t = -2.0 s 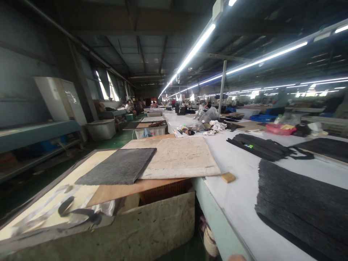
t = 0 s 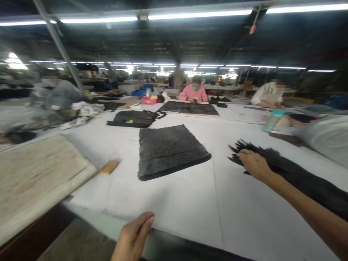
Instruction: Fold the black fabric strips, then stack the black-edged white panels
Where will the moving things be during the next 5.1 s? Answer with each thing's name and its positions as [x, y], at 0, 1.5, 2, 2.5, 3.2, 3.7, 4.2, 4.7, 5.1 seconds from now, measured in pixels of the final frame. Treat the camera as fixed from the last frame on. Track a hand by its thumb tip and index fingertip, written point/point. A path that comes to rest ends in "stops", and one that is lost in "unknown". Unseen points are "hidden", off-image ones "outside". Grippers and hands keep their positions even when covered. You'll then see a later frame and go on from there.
black fabric strip: [175, 169] [173, 167] [216, 156] [260, 144] [195, 188] [188, 193] [184, 195] stops
left hand: [152, 224]/[154, 223] [149, 185]/[154, 177] [153, 181]/[166, 170] [153, 183]/[164, 170] [156, 184]/[157, 190] [146, 212]/[153, 195] [144, 209]/[151, 208] [145, 208]/[148, 211] [143, 210]/[150, 209]
right hand: [241, 158]/[237, 159] [165, 161]/[162, 162] unknown

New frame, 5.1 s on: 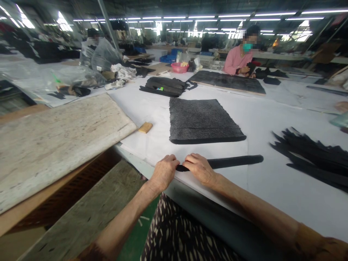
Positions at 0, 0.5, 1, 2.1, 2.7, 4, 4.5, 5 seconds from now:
black fabric strip: [215, 164] [216, 164] [216, 164] [208, 166] [208, 168] [182, 184] [181, 186] [176, 191]
left hand: [174, 165]/[179, 166] [176, 170]/[176, 172] [175, 173]/[177, 172] [159, 172]/[163, 174] [165, 176]/[163, 188] [148, 195]/[145, 206] [150, 198]/[147, 207] unknown
right hand: [185, 165]/[184, 169] [189, 166]/[189, 171] [189, 167]/[189, 172] [180, 176]/[179, 176] [181, 174]/[182, 179] [189, 177]/[190, 182] [195, 176]/[194, 182] [188, 180]/[188, 185]

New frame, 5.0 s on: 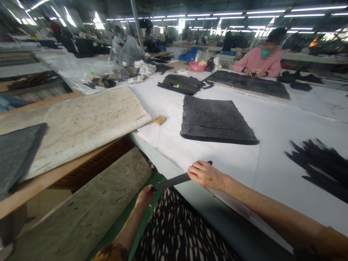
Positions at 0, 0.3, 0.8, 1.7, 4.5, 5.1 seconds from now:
black fabric strip: [181, 179] [185, 179] [185, 178] [174, 185] hidden hidden
right hand: [193, 171]/[193, 176] [193, 171]/[193, 176] [199, 169]/[201, 175] [197, 173]/[197, 177] [262, 148]/[258, 149] [195, 140]/[192, 141]

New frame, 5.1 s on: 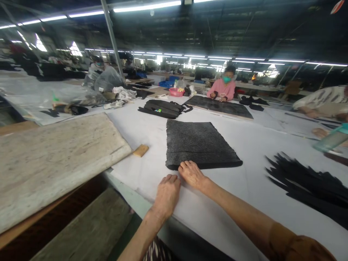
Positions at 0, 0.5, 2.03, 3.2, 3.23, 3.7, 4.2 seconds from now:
black fabric strip: [206, 166] [206, 165] hidden [225, 197] [225, 197] [220, 193] [218, 190]
left hand: [177, 184]/[179, 188] [182, 176]/[188, 172] [179, 181]/[184, 172] [177, 201]/[186, 195] [177, 201]/[186, 196] [177, 204]/[182, 204] [177, 196]/[180, 194]

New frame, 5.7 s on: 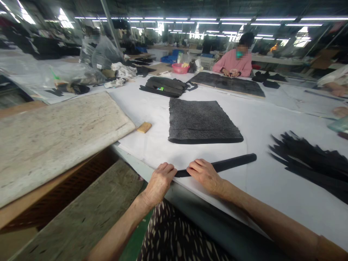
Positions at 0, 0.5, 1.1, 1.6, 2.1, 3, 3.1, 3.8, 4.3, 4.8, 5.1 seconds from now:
black fabric strip: [214, 167] [215, 168] [216, 168] [208, 171] [206, 169] [191, 179] [191, 180] [188, 184] [178, 191] [179, 190] [181, 188]
left hand: [173, 174]/[177, 176] [174, 178]/[177, 177] [162, 179]/[174, 176] [154, 177]/[160, 172] [165, 176]/[163, 187] [155, 186]/[155, 193] [154, 188]/[153, 196] [151, 195]/[150, 203] [143, 199]/[142, 209] [179, 186]/[177, 195] [178, 185]/[178, 194]
right hand: [193, 170]/[192, 174] [194, 172]/[191, 174] [194, 173]/[187, 172] [185, 179]/[180, 177] [183, 178]/[182, 179] [201, 174]/[194, 179] [203, 175]/[197, 180] [205, 175]/[199, 180] [185, 182]/[185, 188] [188, 183]/[189, 188] [204, 173]/[199, 179]

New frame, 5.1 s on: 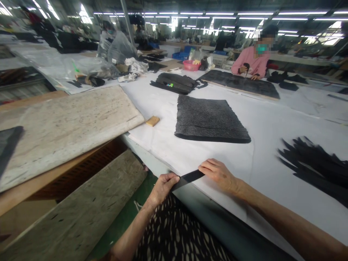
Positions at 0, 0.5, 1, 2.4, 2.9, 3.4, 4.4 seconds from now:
black fabric strip: [183, 180] [172, 187] [174, 186] [227, 153] outside hidden hidden
left hand: [181, 177]/[180, 185] [166, 185]/[162, 196] [166, 185]/[161, 197] unknown
right hand: [207, 168]/[202, 173] [192, 177]/[192, 181] [205, 172]/[201, 177] [237, 151]/[239, 153] outside [283, 151]/[278, 149] [193, 132]/[191, 136]

